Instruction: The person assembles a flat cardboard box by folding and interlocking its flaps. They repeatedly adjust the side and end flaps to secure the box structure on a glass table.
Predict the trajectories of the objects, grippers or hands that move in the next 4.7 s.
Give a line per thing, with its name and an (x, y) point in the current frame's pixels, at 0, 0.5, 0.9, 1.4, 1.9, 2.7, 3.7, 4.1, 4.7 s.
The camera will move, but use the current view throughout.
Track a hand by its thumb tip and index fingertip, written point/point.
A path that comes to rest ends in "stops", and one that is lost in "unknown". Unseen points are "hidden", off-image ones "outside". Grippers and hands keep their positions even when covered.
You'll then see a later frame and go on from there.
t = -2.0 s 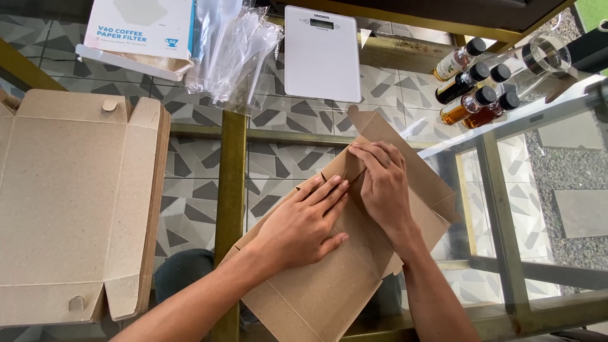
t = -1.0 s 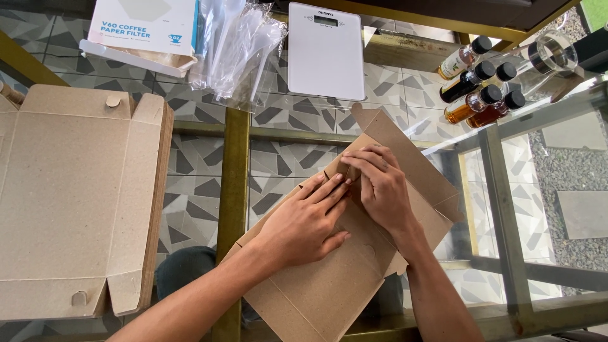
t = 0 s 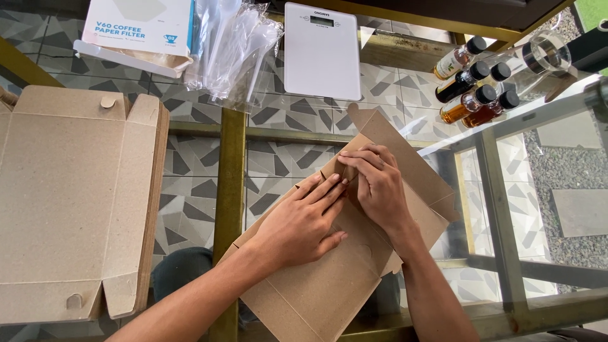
brown cardboard box blank: (342, 225) (342, 225) (341, 224) (343, 223) (343, 224) (344, 227) (349, 250) (371, 258) (371, 243)
left hand: (344, 237)/(345, 197) (344, 237)/(346, 194) (345, 237)/(346, 194) (344, 237)/(347, 194) (344, 237)/(347, 194) (345, 234)/(350, 196) (267, 313)/(249, 283) outside/(283, 334) outside
right hand: (360, 163)/(339, 159) (363, 160)/(342, 155) (362, 161)/(343, 153) (367, 158)/(349, 150) (365, 160)/(347, 156) (388, 152)/(373, 144) (493, 183)/(509, 159) (437, 318)/(436, 292) (435, 317)/(432, 293)

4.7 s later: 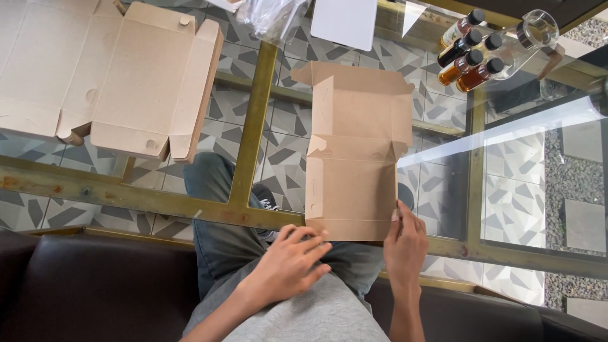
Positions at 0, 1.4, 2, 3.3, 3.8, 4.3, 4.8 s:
brown cardboard box blank: (357, 152) (339, 164) (342, 161) (356, 132) (355, 136) stops
left hand: (330, 268)/(329, 246) (316, 226)/(309, 198) (324, 235)/(311, 198) (338, 183)/(334, 164) (339, 106)/(337, 78) (340, 104)/(330, 73) (330, 106)/(331, 84)
right hand: (397, 218)/(399, 203) (398, 143)/(403, 139) (378, 117)/(376, 111) (357, 103)/(356, 94) (352, 103)/(352, 100) (356, 103)/(357, 96) (357, 104)/(360, 88)

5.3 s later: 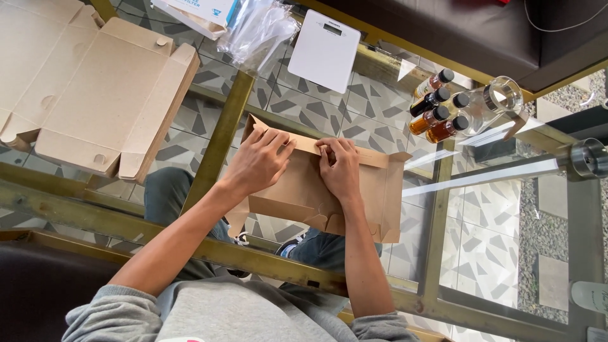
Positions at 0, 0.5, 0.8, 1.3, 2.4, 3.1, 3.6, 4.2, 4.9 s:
left hand: (287, 159)/(292, 145) (266, 146)/(272, 113) (273, 131)/(270, 120) (274, 142)/(274, 134) (274, 145)/(281, 141) (279, 146)/(287, 144) (281, 147)/(292, 148) (295, 151)/(304, 150) (295, 150)/(298, 149)
right hand: (322, 151)/(316, 144) (327, 153)/(315, 147) (315, 144)/(317, 147) (309, 147)/(308, 144) (310, 151)/(312, 151) (309, 152)/(312, 150) (309, 154)/(313, 151) (317, 157)/(315, 152) (310, 152)/(315, 146)

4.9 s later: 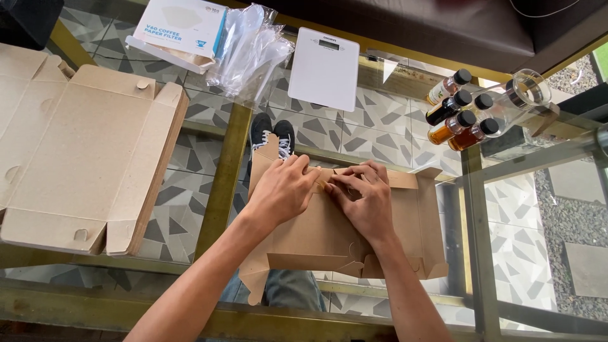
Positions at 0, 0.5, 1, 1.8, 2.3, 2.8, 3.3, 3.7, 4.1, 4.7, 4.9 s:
left hand: (310, 184)/(312, 181) (305, 174)/(302, 172) (323, 171)/(296, 173) (302, 176)/(297, 161) (334, 167)/(299, 154) (314, 169)/(293, 143) (290, 168)/(271, 108) (308, 168)/(282, 109) (307, 163)/(299, 150) (333, 173)/(290, 145) (326, 172)/(291, 146)
right hand: (328, 185)/(333, 177) (326, 188)/(339, 189) (328, 188)/(342, 196) (328, 188)/(331, 183) (330, 190)/(334, 189) stops

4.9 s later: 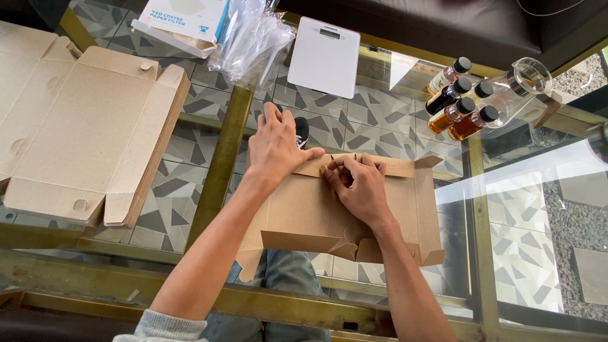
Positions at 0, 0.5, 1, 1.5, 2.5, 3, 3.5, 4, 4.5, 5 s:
left hand: (323, 156)/(289, 130) (281, 148)/(282, 127) (286, 146)/(283, 128) (310, 155)/(291, 135) (277, 148)/(286, 131) (300, 149)/(293, 139) (323, 152)/(292, 135) (310, 152)/(295, 140) (285, 150)/(288, 135) (287, 151)/(288, 135)

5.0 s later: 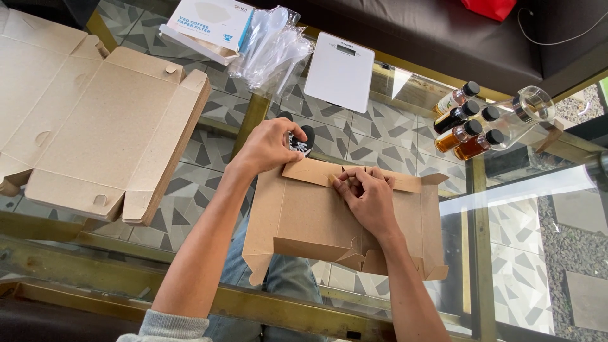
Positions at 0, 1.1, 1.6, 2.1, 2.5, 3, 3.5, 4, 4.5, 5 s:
left hand: (299, 159)/(302, 143) (309, 168)/(313, 165) (337, 206)/(333, 180) (337, 192)/(334, 176) (361, 182)/(345, 179) (359, 259)/(359, 214) (347, 205)/(333, 171) (348, 201)/(336, 170) (347, 206)/(340, 172) (347, 201)/(340, 173)
right hand: (334, 179)/(338, 179) (335, 180)/(339, 179) (339, 183)/(340, 180) (341, 179)/(341, 177) (345, 182)/(341, 178) (339, 179)/(342, 182) (343, 177)/(344, 176) (355, 171)/(355, 171) (357, 169)/(360, 160) (358, 173)/(359, 170)

